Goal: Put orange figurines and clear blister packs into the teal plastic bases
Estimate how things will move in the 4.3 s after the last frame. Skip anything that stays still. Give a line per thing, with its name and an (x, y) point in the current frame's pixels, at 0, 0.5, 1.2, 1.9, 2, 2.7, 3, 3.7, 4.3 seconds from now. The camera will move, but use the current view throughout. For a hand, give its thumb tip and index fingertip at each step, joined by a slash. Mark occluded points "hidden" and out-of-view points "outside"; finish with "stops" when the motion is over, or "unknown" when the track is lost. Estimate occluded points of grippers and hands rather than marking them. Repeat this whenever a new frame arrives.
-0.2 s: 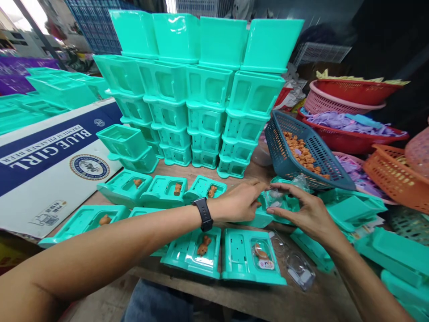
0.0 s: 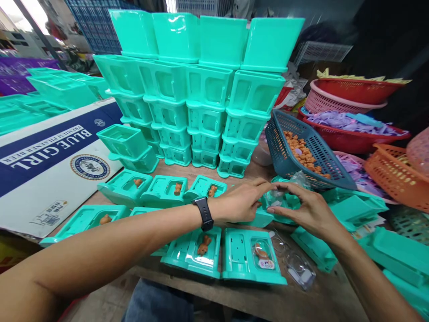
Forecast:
clear blister pack: (273, 199) (270, 201) (262, 200) stops
clear blister pack: (300, 270) (300, 270) (300, 270) (309, 275) (320, 281) (262, 249) (226, 217) (227, 176) (231, 188)
left hand: (257, 203)/(279, 188) (255, 201)/(282, 195) (238, 200)/(258, 206) (242, 209)/(262, 207) (245, 218)/(263, 213) (262, 235)/(267, 228) (225, 196)/(232, 200) (229, 182)/(228, 182) (205, 188)/(223, 185)
right hand: (267, 205)/(269, 185) (264, 206)/(263, 187) (258, 201)/(251, 194) (299, 272)/(299, 251) (306, 271)/(306, 250) unknown

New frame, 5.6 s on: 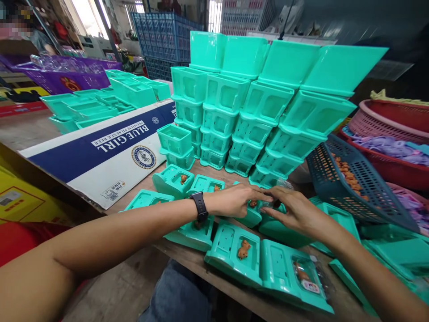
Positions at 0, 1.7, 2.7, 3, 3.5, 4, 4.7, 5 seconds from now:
clear blister pack: (267, 201) (258, 199) stops
clear blister pack: hidden (340, 269) (271, 263) (270, 260) (269, 261) (258, 247) (251, 251) (247, 253)
left hand: (244, 205)/(275, 203) (229, 205)/(238, 198) (251, 278)/(256, 258) (243, 248)/(242, 250) (253, 247)/(258, 246) (272, 275)/(255, 247) (250, 248)/(251, 247) (234, 265)/(244, 262)
right hand: (263, 206)/(259, 198) (337, 282)/(332, 248) (276, 275)/(260, 254) (270, 272)/(264, 257) unknown

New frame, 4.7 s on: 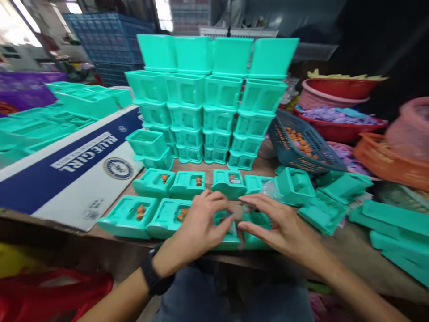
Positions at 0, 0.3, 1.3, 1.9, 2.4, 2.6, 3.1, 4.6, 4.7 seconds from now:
clear blister pack: hidden hidden (253, 187) (214, 175) (213, 173) (214, 175) (214, 176) (214, 170) (209, 169)
left hand: (233, 218)/(233, 217) (222, 234)/(231, 231) (245, 243)/(236, 232) (162, 179)/(166, 181) (165, 180)/(171, 173) (169, 180)/(168, 178) (170, 178)/(167, 176) (201, 197)/(198, 180) (200, 196)/(197, 181)
right hand: (244, 221)/(240, 202) (317, 217)/(307, 213) (236, 172)/(237, 171) (211, 168)/(210, 169) (208, 169)/(208, 170) (210, 169)/(210, 170) (210, 169)/(210, 171) stops

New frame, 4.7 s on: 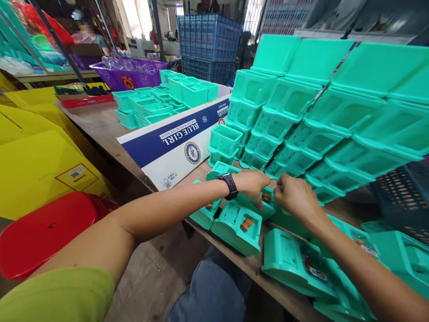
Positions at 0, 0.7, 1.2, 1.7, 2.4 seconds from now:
clear blister pack: (276, 186) (267, 187) (265, 185) (261, 187) (265, 193)
left hand: (260, 211)/(258, 193) (260, 211)/(259, 193) (259, 208)/(269, 181) unknown
right hand: (280, 188)/(278, 188) (272, 186)/(270, 184) (259, 191)/(256, 185) (258, 195)/(255, 190) outside/(407, 301)

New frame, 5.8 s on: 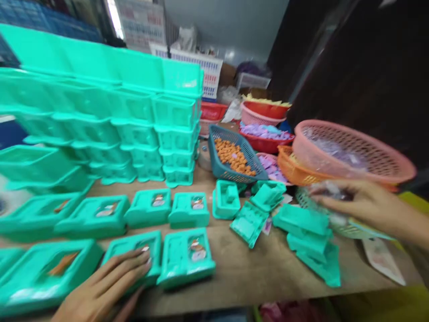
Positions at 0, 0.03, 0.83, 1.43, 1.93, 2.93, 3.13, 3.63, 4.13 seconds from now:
clear blister pack: (332, 199) (315, 214) (227, 228) outside outside (84, 255) (80, 258) (75, 259) (89, 251)
right hand: (307, 197)/(305, 196) (294, 212)/(291, 212) (219, 230)/(221, 226) outside/(133, 300) outside/(100, 317) (58, 274)/(98, 234) (56, 278)/(94, 236) (62, 273)/(71, 239) (78, 268)/(92, 235)

